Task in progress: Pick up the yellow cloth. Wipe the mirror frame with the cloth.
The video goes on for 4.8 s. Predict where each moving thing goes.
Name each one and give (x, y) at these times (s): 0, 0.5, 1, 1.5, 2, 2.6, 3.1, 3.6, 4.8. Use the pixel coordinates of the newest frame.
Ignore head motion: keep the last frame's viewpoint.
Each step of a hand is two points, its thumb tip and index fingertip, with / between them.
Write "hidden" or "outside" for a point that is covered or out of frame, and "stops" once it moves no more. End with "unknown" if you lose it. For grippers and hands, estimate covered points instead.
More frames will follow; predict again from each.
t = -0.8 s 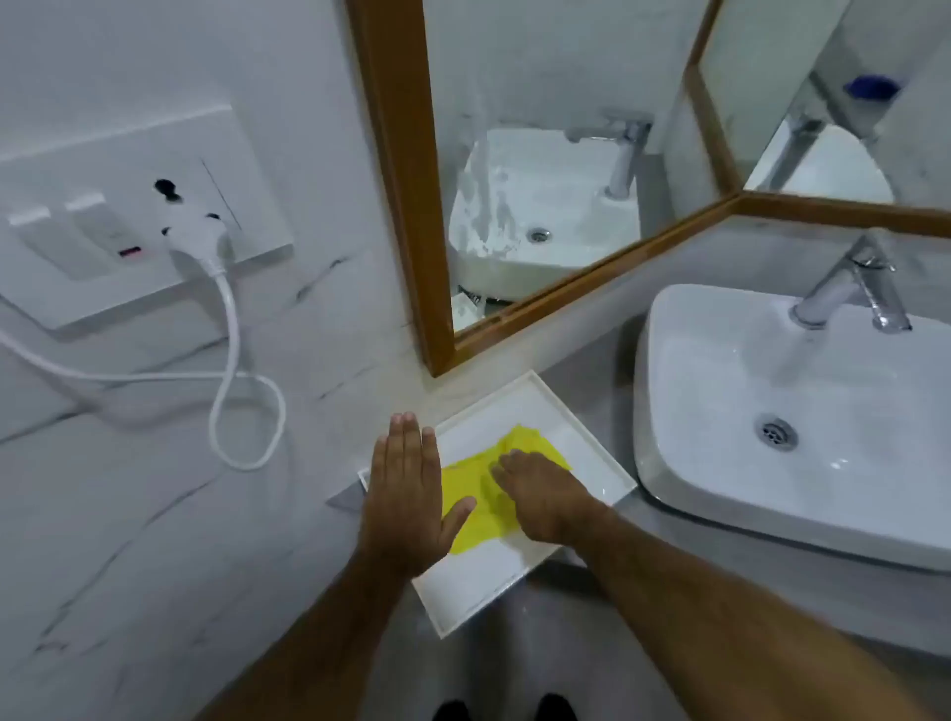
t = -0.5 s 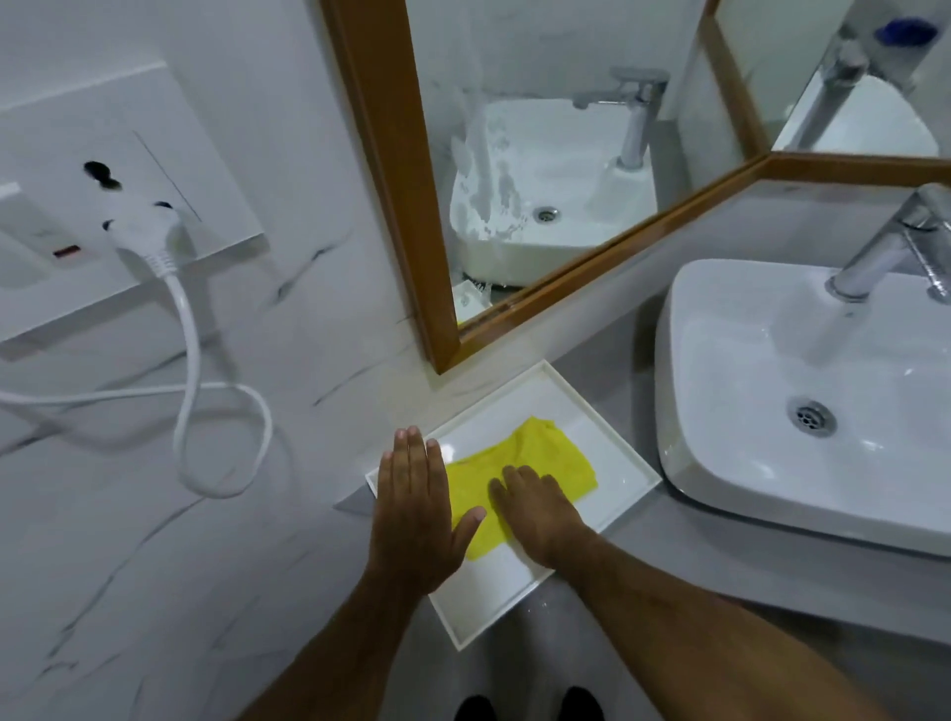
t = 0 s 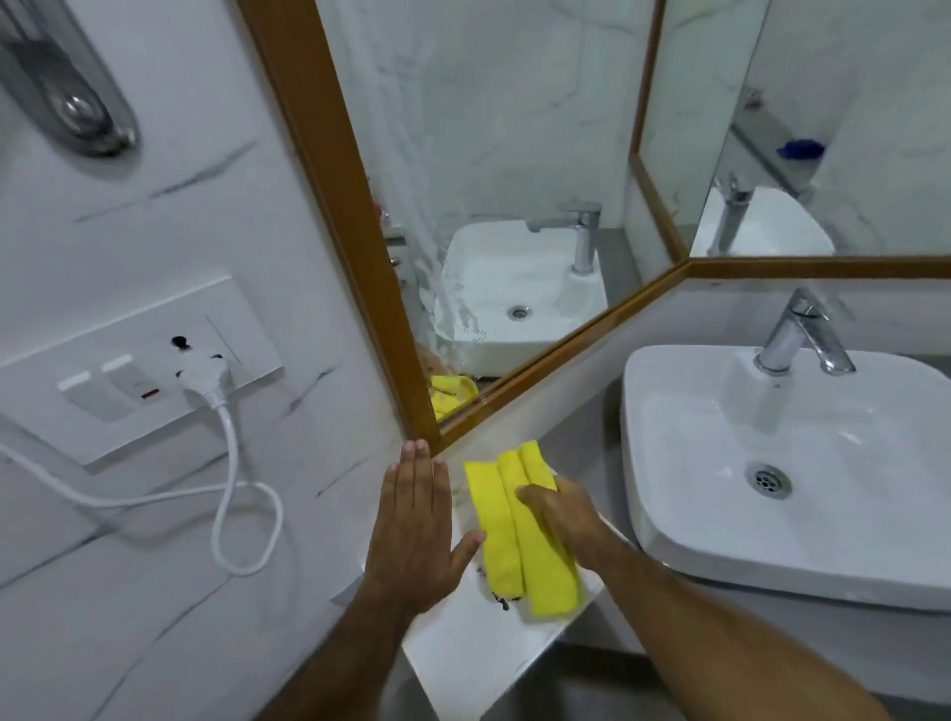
yellow cloth: (520, 526) (550, 191) hidden hidden hidden hidden outside hidden outside
left hand: (483, 525)/(437, 460) (459, 162)/(355, 33) unknown
right hand: (522, 493)/(523, 501) (587, 79)/(586, 150) unknown

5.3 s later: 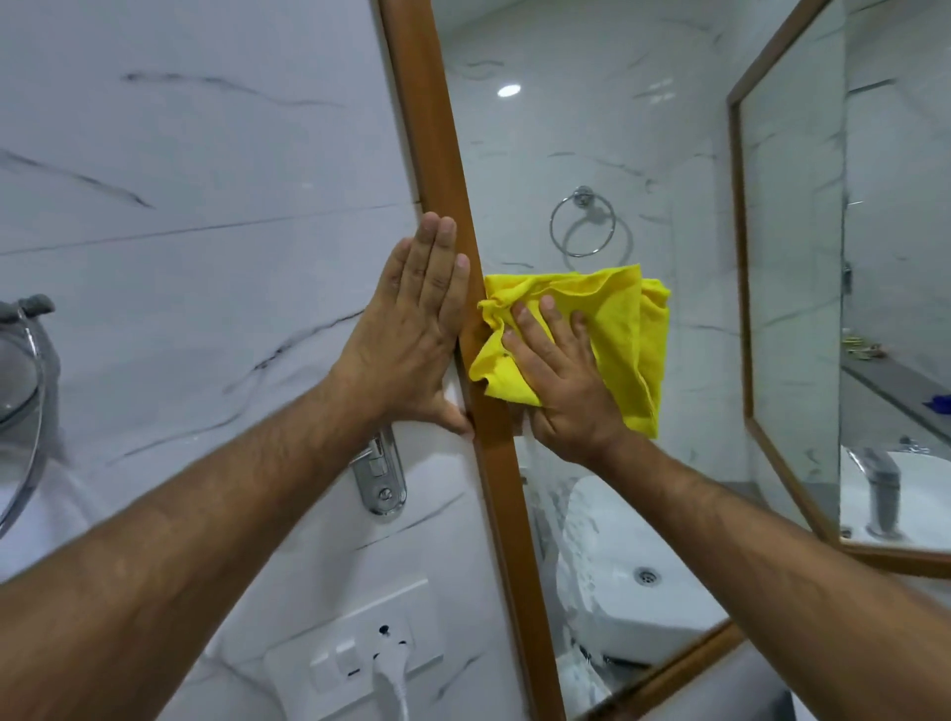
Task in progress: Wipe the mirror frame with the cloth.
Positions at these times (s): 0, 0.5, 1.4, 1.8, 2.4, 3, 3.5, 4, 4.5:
yellow cloth: (576, 342) (576, 356) (584, 436) (589, 448) (600, 536) (594, 579) (599, 567) (617, 685) (620, 719)
left hand: (489, 432)/(464, 253) (486, 415)/(470, 265) (528, 535)/(468, 365) (533, 577)/(476, 391) (544, 602)/(485, 431) (543, 652)/(491, 496) (527, 703)/(504, 573) outside/(516, 594) outside/(506, 624)
right hand: (519, 382)/(508, 322) (537, 405)/(513, 337) (548, 472)/(526, 424) (587, 487)/(540, 429) (592, 580)/(543, 537) (567, 612)/(549, 561) (576, 611)/(551, 548) outside/(580, 681) outside/(575, 708)

